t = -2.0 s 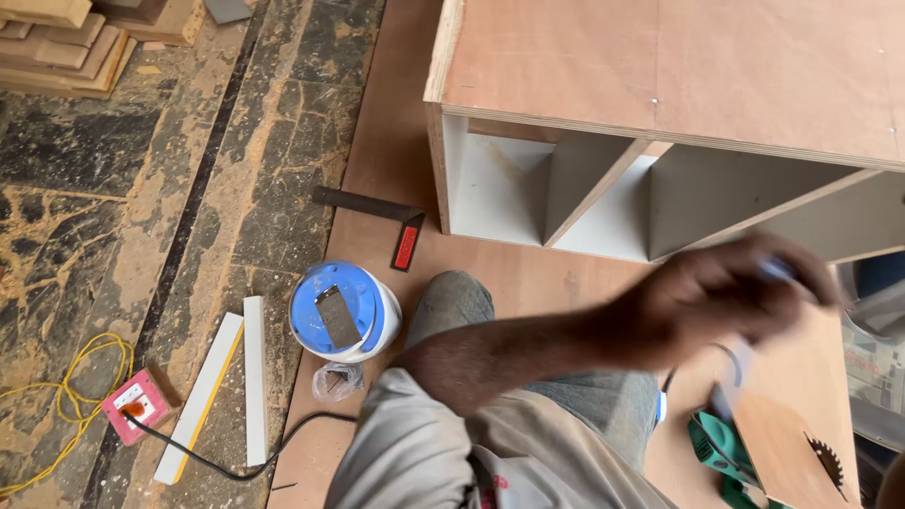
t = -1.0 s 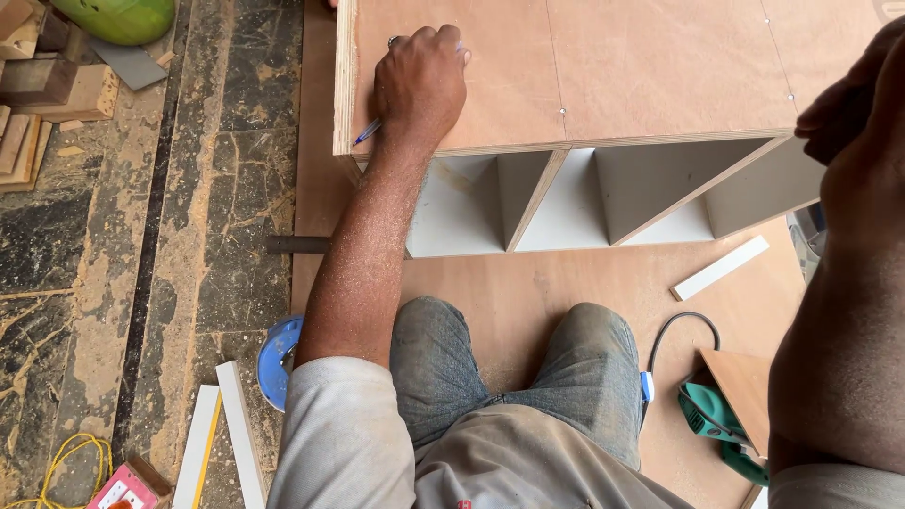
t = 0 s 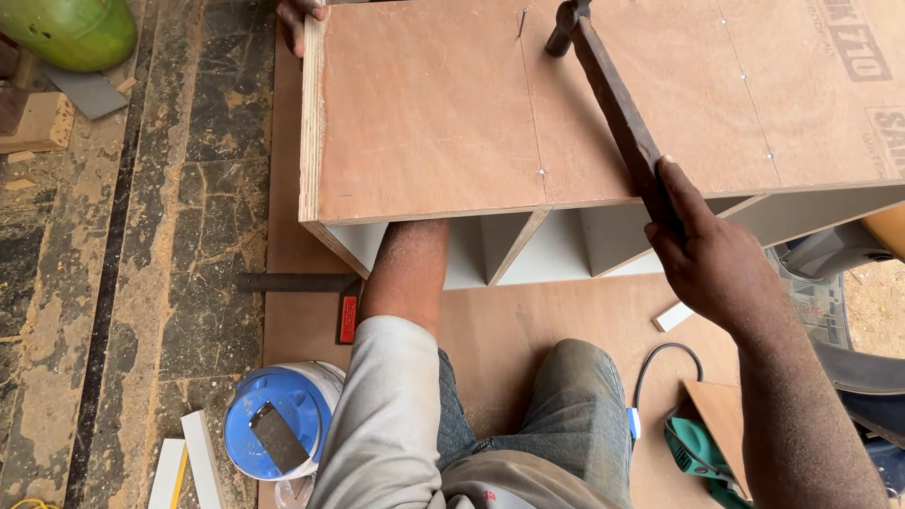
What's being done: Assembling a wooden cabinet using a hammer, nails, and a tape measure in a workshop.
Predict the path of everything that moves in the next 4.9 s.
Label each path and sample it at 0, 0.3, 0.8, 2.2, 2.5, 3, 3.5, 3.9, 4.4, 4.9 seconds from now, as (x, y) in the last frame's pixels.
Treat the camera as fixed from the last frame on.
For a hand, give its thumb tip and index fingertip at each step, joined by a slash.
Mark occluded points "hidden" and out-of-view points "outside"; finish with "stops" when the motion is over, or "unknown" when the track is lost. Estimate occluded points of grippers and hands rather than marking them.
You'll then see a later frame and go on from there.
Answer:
wooden-handled hammer: (622, 120) (628, 112) (872, 76) (749, 91) (645, 94) (663, 108) (704, 92) (669, 94) (732, 79) (640, 106)
blue and white ballpoint pen: (460, 279) (421, 254) (342, 204) stops
left hand: (496, 168)/(491, 139) (501, 197)/(494, 178) (439, 90)/(424, 94) (459, 101)/(416, 94) (451, 97)/(420, 72) (412, 88)/(414, 64) (402, 88)/(399, 62) (400, 89)/(412, 66) (396, 91)/(413, 50) (413, 77)/(425, 59)
right hand: (653, 232)/(675, 161) (657, 223)/(679, 154) (705, 158)/(754, 69) (679, 165)/(710, 91) (674, 171)/(699, 99) (684, 173)/(699, 101) (703, 144)/(727, 98) (686, 154)/(704, 74) (727, 116)/(738, 80) (670, 189)/(680, 106)

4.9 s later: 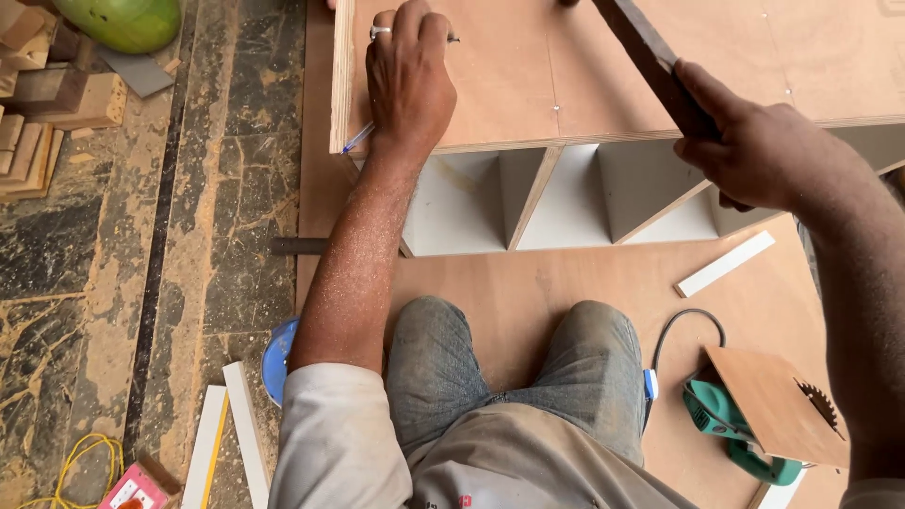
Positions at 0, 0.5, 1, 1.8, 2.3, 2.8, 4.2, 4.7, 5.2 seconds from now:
wooden-handled hammer: (651, 59) (675, 116) (694, 85) (670, 78) (681, 75) (728, 80) (813, 77) (877, 63) (642, 98)
thin steel nail: (452, 38) (537, 13) (546, 15) (543, 22) (545, 37) stops
left hand: (425, 44)/(436, 25) (537, 22)/(532, 29) (546, 23)/(535, 26) (540, 23)/(537, 24) (519, 196)/(513, 197) (542, 113)/(525, 83) (546, 119)/(526, 86) (541, 119)/(529, 88) (541, 122)/(531, 97)
right hand: (683, 142)/(692, 58) (698, 206)/(704, 202) (707, 191)/(728, 153) (700, 177)/(737, 89) (708, 162)/(741, 154) (727, 177)/(749, 171) (701, 182)/(739, 169) (786, 145)/(774, 147) (699, 164)/(736, 161)

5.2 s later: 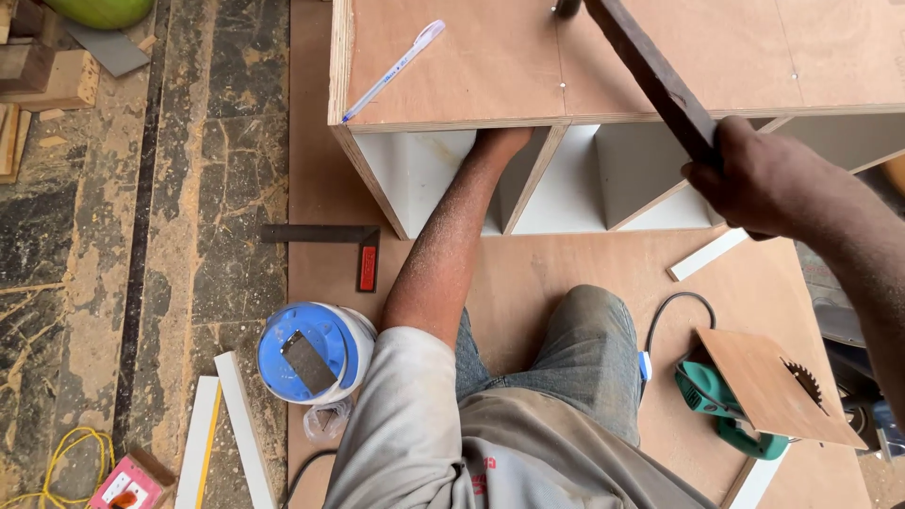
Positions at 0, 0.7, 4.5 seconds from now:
plywood cabinet with white shelves: (629, 106) (629, 106) (624, 156)
wooden-handled hammer: (653, 78) (736, 318) (721, 315)
blue and white ballpoint pen: (394, 71) (404, 53) hidden
left hand: (541, 103)/(531, 76) (381, 92)/(367, 78) (423, 135)/(398, 80)
right hand: (710, 148)/(747, 146) (700, 358)/(713, 348) (824, 176)/(822, 170)

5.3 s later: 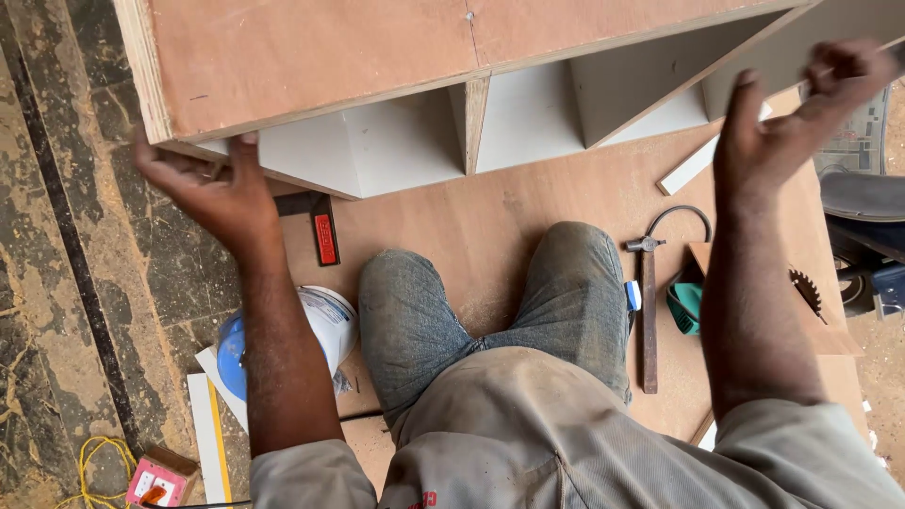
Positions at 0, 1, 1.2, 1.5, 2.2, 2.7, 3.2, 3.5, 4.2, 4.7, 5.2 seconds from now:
plywood cabinet with white shelves: (537, 78) (516, 81) (509, 80) (487, 63) (449, 64) (452, 35) (495, 31) (506, 32) (495, 75) stops
blue tape measure with green tape: (632, 296) (632, 296) (632, 296) (632, 296) (632, 296) (638, 304) (644, 313) (657, 318) (579, 258) (563, 306) (726, 351)
left hand: (252, 126)/(146, 118) (214, 53)/(173, 50) (242, 66)/(154, 45) (422, 237)/(391, 185) (389, 215)/(391, 177) (376, 187)/(381, 157) (360, 117)/(356, 109) (355, 112)/(361, 98) (492, 243)/(484, 230) (515, 258)/(511, 257) (404, 98)/(393, 90)
right hand: (747, 70)/(821, 42) (656, 20)/outside unknown

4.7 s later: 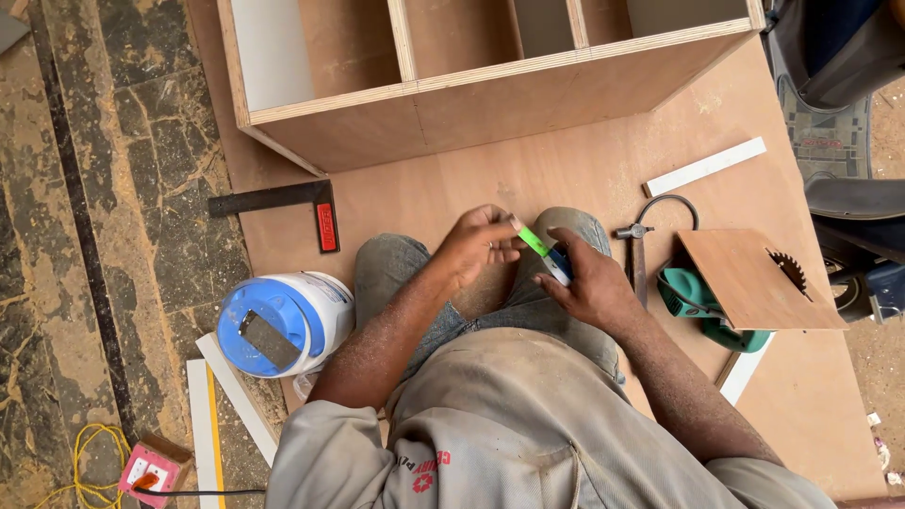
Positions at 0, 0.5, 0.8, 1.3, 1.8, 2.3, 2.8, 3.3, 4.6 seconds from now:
blue tape measure with green tape: (559, 264) (719, 304) (758, 158) (766, 134) (757, 132) (760, 135) (501, 183) (320, 180) (465, 178)
left hand: (510, 218)/(506, 219) (399, 53)/(389, 50) (430, 234)/(420, 227) (412, 259)/(409, 262) (405, 255)/(403, 257) (405, 254)/(402, 255) (476, 148)/(486, 154) (306, 148)/(315, 158) (430, 166)/(435, 161)
right hand: (541, 286)/(558, 238) (705, 305)/(711, 275) (749, 160)/(755, 135) (754, 137)/(762, 119) (759, 133)/(757, 112) (756, 127)/(760, 105) (486, 191)/(490, 152) (498, 264)/(495, 234) (448, 185)/(454, 171)

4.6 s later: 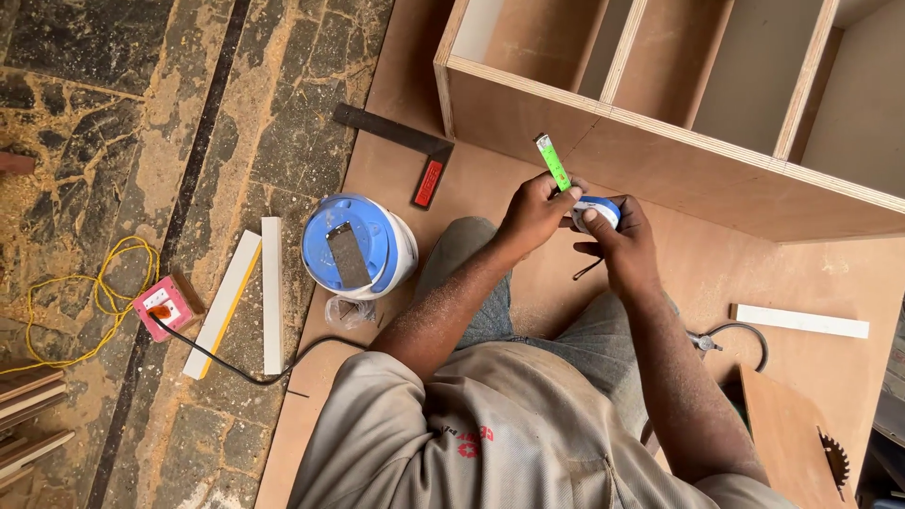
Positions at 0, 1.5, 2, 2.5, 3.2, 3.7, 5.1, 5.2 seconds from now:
blue tape measure with green tape: (595, 215) outside outside (903, 159) (866, 141) (838, 153) (689, 287) (698, 297)
left hand: (575, 188)/(580, 186) (420, 52)/(420, 59) (583, 68)/(542, 50) (567, 147)/(547, 126) (542, 152)/(519, 136) (538, 154)/(518, 138) (522, 224)/(513, 210) (518, 225)/(511, 207)
right hand: (587, 215)/(595, 205) outside unknown

